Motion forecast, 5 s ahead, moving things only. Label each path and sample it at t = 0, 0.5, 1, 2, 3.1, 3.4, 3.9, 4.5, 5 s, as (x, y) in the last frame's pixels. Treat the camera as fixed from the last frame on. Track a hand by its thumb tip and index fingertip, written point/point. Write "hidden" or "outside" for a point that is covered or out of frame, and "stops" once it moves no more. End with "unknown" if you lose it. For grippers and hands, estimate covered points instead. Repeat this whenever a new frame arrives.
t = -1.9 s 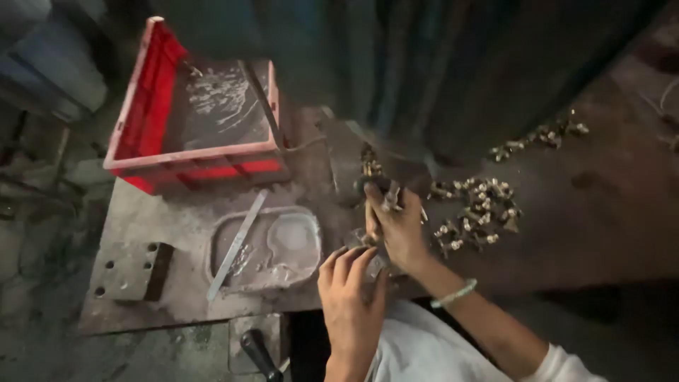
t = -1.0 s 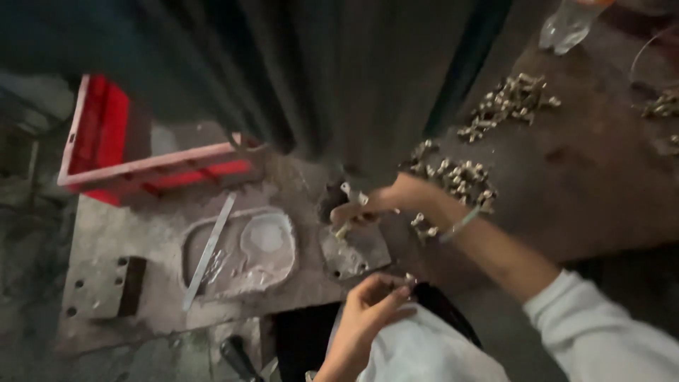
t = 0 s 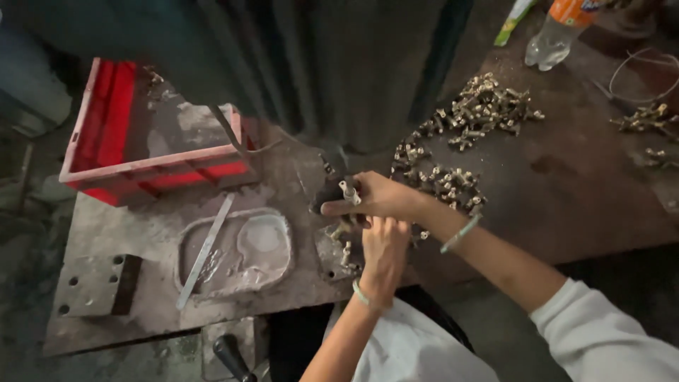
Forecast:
dark cloth rag: (330, 195) (332, 191) (337, 186) (336, 185) (337, 192) (338, 195) (366, 233) (372, 234) (336, 186)
brass valve body: (350, 192) (352, 192) (354, 199) (350, 192) (355, 201) (356, 198) (348, 253) (340, 246) hidden
yellow brass fitting: (338, 231) (338, 231) (338, 231) (338, 231) (329, 276) (321, 250) hidden hidden (346, 236)
brass valve body: (346, 253) (346, 253) (346, 253) (346, 253) (346, 253) hidden hidden hidden (353, 197)
thin metal applicator rod: hidden (255, 272) (270, 273) (342, 266) hidden hidden hidden hidden hidden
left hand: (397, 231)/(397, 226) (253, 274)/(257, 265) (271, 274)/(274, 266) (350, 274)/(343, 264) (328, 281)/(317, 263) (302, 248)/(265, 217) (354, 256)/(344, 238) (357, 252)/(342, 231) (333, 255)/(316, 230)
right hand: (325, 215)/(347, 218) (326, 200)/(333, 202) (325, 192)/(333, 203) (320, 192)/(330, 203) (325, 194)/(338, 216) (336, 209)/(335, 195) (385, 247)/(374, 242) (366, 256)/(359, 236) (330, 192)/(335, 195)

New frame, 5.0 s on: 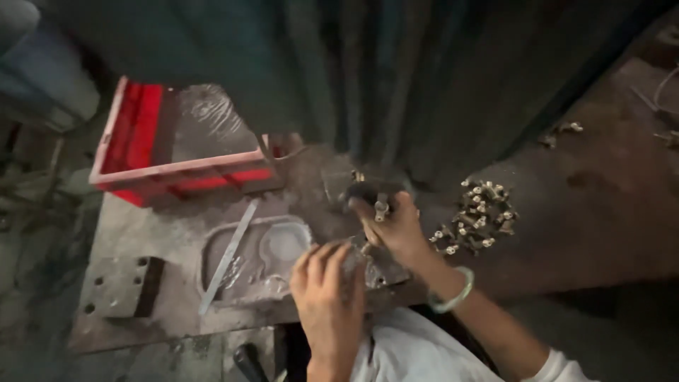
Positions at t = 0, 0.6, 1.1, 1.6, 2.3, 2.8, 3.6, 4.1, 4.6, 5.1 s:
dark cloth rag: (362, 194) (358, 194) (351, 206) (355, 204) (351, 204) (360, 200) (369, 192) stops
brass valve body: hidden hidden hidden (429, 272) (379, 240) (380, 262) stops
thin metal applicator rod: hidden hidden hidden hidden hidden hidden (295, 272) (302, 274) (365, 285) hidden
left hand: (358, 267)/(341, 240) (448, 189)/(433, 185) (416, 305)/(426, 297) (431, 288)/(428, 257) (380, 263)/(381, 236) (426, 240)/(430, 231) (300, 289)/(300, 280) (309, 285)/(312, 277) (368, 291)/(362, 280) (374, 248)/(368, 239)
right hand: (355, 200)/(360, 203) (351, 197)/(374, 216) (350, 221)/(379, 227) (353, 224)/(384, 232) (355, 225)/(368, 226) (353, 223)/(382, 230) (355, 200)/(359, 208) (355, 200)/(353, 201) (350, 204)/(357, 214) (352, 206)/(361, 218)

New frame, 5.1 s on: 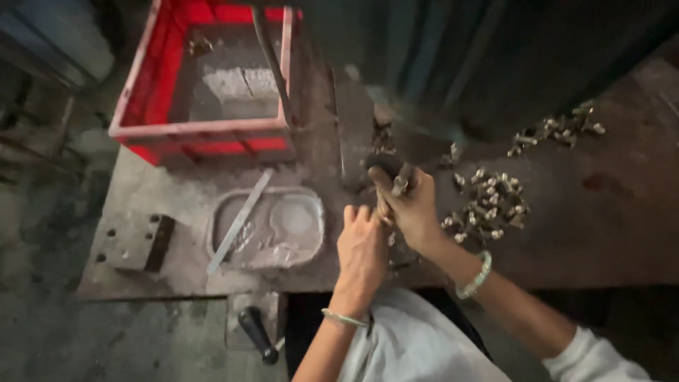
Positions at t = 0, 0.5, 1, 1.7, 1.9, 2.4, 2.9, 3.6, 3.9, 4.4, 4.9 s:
dark cloth rag: (384, 166) (386, 164) (381, 172) (406, 227) (405, 247) (408, 247) (382, 174) (376, 177) (372, 186) (379, 182) (367, 183)
yellow brass fitting: (371, 237) (366, 252) (357, 245) (367, 225) (370, 220) stops
brass valve body: (402, 180) (404, 180) (399, 186) (391, 234) (381, 313) (378, 232) hidden hidden hidden hidden hidden
brass valve body: (390, 241) (390, 241) (390, 241) (390, 241) (390, 241) (395, 216) (400, 186) (400, 191) (396, 182) (402, 180) (390, 187)
brass valve body: hidden hidden hidden hidden hidden hidden hidden hidden (427, 269) (396, 249) (385, 241)
left hand: (384, 226)/(379, 217) (362, 261)/(361, 245) (360, 254)/(349, 231) (390, 240)/(381, 215) (367, 306)/(371, 289) (387, 241)/(377, 222) (381, 256)/(368, 227) (449, 235)/(454, 227) (420, 276)/(425, 266) (389, 254)/(380, 222) (439, 239)/(441, 228)
right hand: (368, 181)/(376, 194) (372, 175)/(378, 193) (368, 177)/(380, 202) (397, 246)/(402, 236) (414, 289)/(414, 260) (391, 247)/(392, 229) (383, 170)/(391, 194) (375, 180)/(393, 203) (373, 204)/(398, 210) (377, 201)/(403, 209) (357, 207)/(383, 221)

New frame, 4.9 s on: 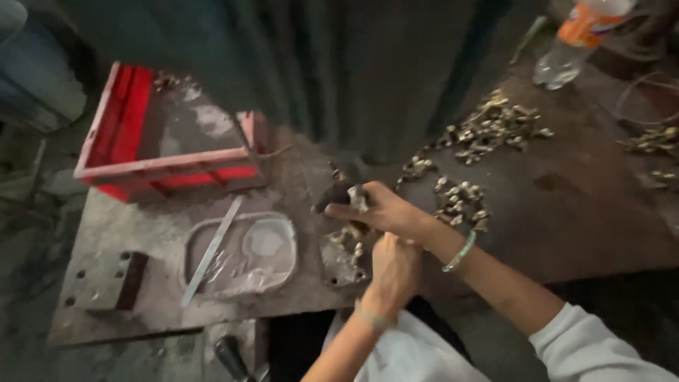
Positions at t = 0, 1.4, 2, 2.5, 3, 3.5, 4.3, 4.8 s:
dark cloth rag: (335, 196) (346, 188) (350, 186) (351, 185) (348, 203) (398, 271) (359, 198) (350, 194)
yellow brass fitting: (339, 237) (339, 237) (340, 252) (340, 265) (345, 252) (350, 238) stops
brass valve body: (358, 198) (361, 197) (363, 197) (365, 194) (359, 205) (367, 282) hidden hidden
brass valve body: (355, 255) (355, 255) (355, 255) (355, 255) (355, 255) (355, 255) (373, 205) (363, 202)
left hand: (416, 245)/(417, 235) (353, 284)/(348, 275) (354, 242)/(342, 222) (340, 276)/(332, 256) (348, 235)/(355, 209) (366, 295)/(362, 283) (376, 238)/(341, 199) (361, 286)/(351, 256)
right hand: (327, 221)/(355, 232) (337, 189)/(338, 202) (341, 184)/(340, 191) (342, 184)/(349, 204) (355, 228)/(352, 215) (392, 289)/(392, 267) (351, 212)/(352, 215) (336, 206)/(337, 203)

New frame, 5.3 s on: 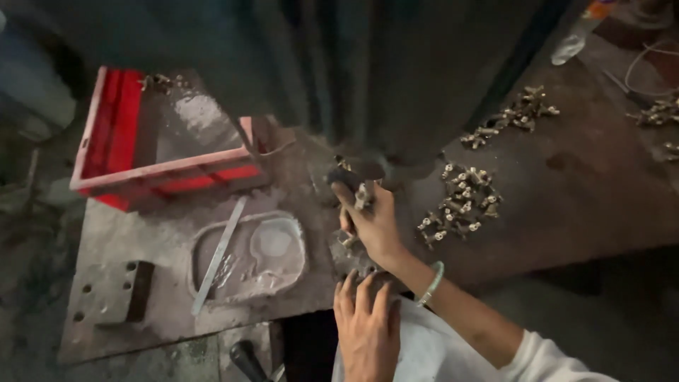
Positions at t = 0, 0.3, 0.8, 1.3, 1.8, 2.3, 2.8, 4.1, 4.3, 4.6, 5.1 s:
dark cloth rag: (343, 179) (352, 186) (343, 192) (350, 186) (339, 200) (338, 202) (357, 174) (348, 191) stops
brass valve body: hidden hidden hidden hidden (403, 249) (358, 263) stops
thin metal applicator rod: hidden hidden hidden hidden hidden hidden hidden (348, 290) (352, 285) (359, 276) hidden
left hand: (395, 308)/(385, 279) (411, 305)/(407, 277) (437, 242)/(436, 221) (410, 281)/(409, 270) (389, 271)/(397, 247) (404, 238)/(405, 227) (341, 301)/(352, 273) (353, 296)/(348, 284) (359, 287)/(354, 275) (366, 280)/(361, 267) (349, 262)/(340, 235)
right hand: (335, 188)/(341, 196) (348, 188)/(344, 196) (336, 196)/(343, 208) (344, 186)/(347, 208) (341, 221)/(348, 216) (336, 224)/(346, 224) (349, 177)/(352, 196) (338, 187)/(343, 203) (340, 194)/(339, 205) (337, 191)/(338, 206) (340, 188)/(344, 203)

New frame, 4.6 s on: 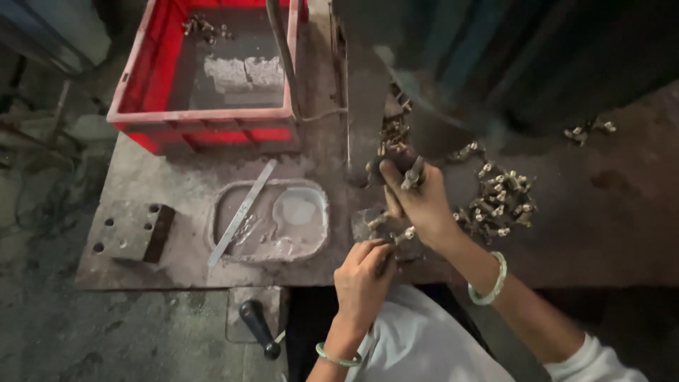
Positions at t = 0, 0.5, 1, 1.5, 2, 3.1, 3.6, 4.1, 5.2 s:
dark cloth rag: (394, 167) (394, 168) (401, 167) (396, 172) (382, 193) (439, 231) (427, 235) (444, 241) (516, 227)
yellow brass fitting: (377, 222) (374, 231) (372, 241) (372, 243) (391, 221) (392, 211) stops
brass valve body: (412, 175) (413, 178) (418, 176) (416, 179) (399, 202) (409, 231) (413, 240) (416, 249) hidden
thin metal applicator rod: (386, 255) hidden hidden hidden hidden hidden hidden hidden (393, 276)
left hand: (392, 260)/(390, 247) (379, 239)/(375, 211) (372, 254)/(369, 240) (377, 254)/(365, 233) (391, 228)/(392, 206) (411, 235)/(404, 231) (393, 242)/(393, 224) (406, 266)/(400, 250) (396, 284)/(391, 273)
right hand: (385, 164)/(382, 180) (388, 162)/(388, 178) (389, 166)/(391, 182) (391, 167)/(396, 186) (381, 213)/(374, 197) (420, 245)/(420, 223) (433, 249)/(432, 235) (429, 255)/(427, 236) (508, 243)/(512, 235)

